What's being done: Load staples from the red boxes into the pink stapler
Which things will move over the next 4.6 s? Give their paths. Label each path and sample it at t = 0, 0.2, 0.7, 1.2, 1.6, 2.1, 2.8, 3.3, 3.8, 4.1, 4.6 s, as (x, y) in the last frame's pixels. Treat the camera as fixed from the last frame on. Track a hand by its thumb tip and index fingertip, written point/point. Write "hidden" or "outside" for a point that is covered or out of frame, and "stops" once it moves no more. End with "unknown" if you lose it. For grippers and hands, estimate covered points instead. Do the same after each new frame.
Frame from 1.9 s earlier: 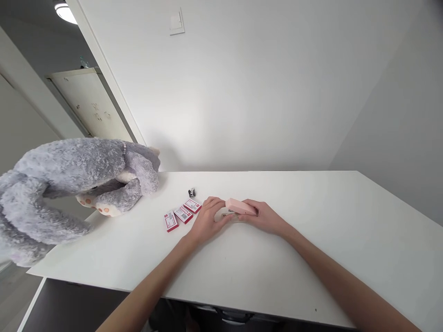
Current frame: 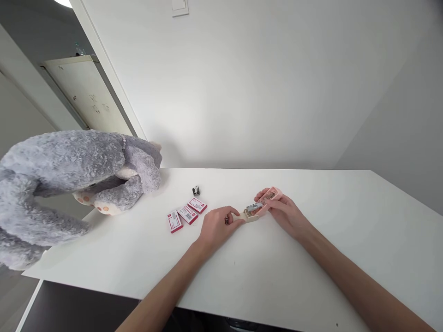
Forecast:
red and white staple box: (197, 205) (197, 205) (197, 205) (197, 205) (202, 205) (205, 195) (240, 222) (243, 218) (236, 214) (234, 207) (232, 207)
left hand: (242, 220)/(239, 219) (239, 217)/(236, 215) (234, 211)/(234, 212) (225, 205)/(227, 202) (206, 202)/(197, 194) (217, 198)/(202, 185) (256, 243)/(243, 213) (240, 215)/(235, 208) (230, 202)/(232, 209) (226, 198)/(228, 200) (224, 197)/(227, 201)
right hand: (267, 199)/(270, 208) (269, 196)/(268, 189) (269, 195)/(269, 193) (269, 196)/(270, 195) (271, 196)/(272, 195) (281, 193)/(279, 192) (245, 223)/(241, 226) (248, 216)/(249, 230) (273, 194)/(272, 209) (275, 194)/(271, 196) (272, 203)/(262, 207)

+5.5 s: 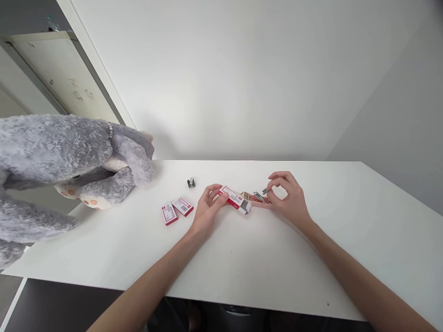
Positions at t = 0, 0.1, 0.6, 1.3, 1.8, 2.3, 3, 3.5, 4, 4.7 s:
red and white staple box: (233, 198) (236, 199) (243, 204) (237, 197) (237, 198) (238, 199) (236, 197) (237, 197) (241, 200) (219, 195)
small strip of metal staples: (265, 191) (264, 192) (256, 211) (254, 205) (252, 202) (251, 204) hidden hidden hidden hidden
left hand: (227, 193)/(223, 189) (231, 196)/(224, 189) (239, 205)/(233, 193) (230, 196)/(229, 189) (230, 196)/(230, 190) (232, 197)/(230, 190) (229, 194)/(228, 189) (230, 197)/(230, 184) (235, 200)/(237, 187) (216, 190)/(219, 181)
right hand: (269, 192)/(268, 194) (267, 193)/(267, 194) (258, 204)/(256, 210) (257, 197)/(255, 198) (259, 201)/(259, 209) (257, 201)/(254, 206) (259, 197)/(252, 200) (254, 200)/(246, 196) (252, 204)/(245, 197) (248, 208)/(245, 199)

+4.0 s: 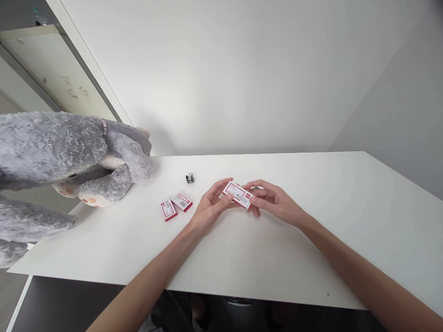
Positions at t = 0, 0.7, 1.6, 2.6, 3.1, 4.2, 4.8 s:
pink and cream stapler: (246, 190) (246, 190) (248, 193) (239, 195) (237, 186) (246, 203) (240, 205)
red and white staple box: (238, 195) (216, 190) hidden (193, 195) stops
left hand: (232, 194)/(235, 181) (214, 185)/(217, 176) (211, 191)/(207, 180) (233, 194)/(233, 190) (223, 186)/(228, 184) (247, 208)/(248, 218) (248, 211)/(249, 224)
right hand: (250, 198)/(244, 192) (246, 202)/(243, 193) (260, 184)/(259, 181) (254, 187)/(254, 191) (267, 173)/(260, 169) (251, 193)/(248, 188) (247, 199)/(245, 201)

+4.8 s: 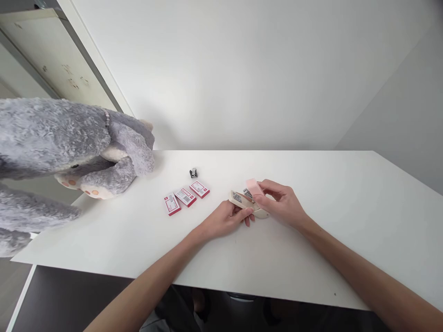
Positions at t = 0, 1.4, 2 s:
pink and cream stapler: (252, 200) (241, 183) (209, 171)
left hand: (255, 207)/(254, 220) (248, 210)/(256, 189) (226, 195)/(225, 175)
right hand: (254, 194)/(252, 197) (248, 191)/(249, 187) (253, 191)/(254, 183)

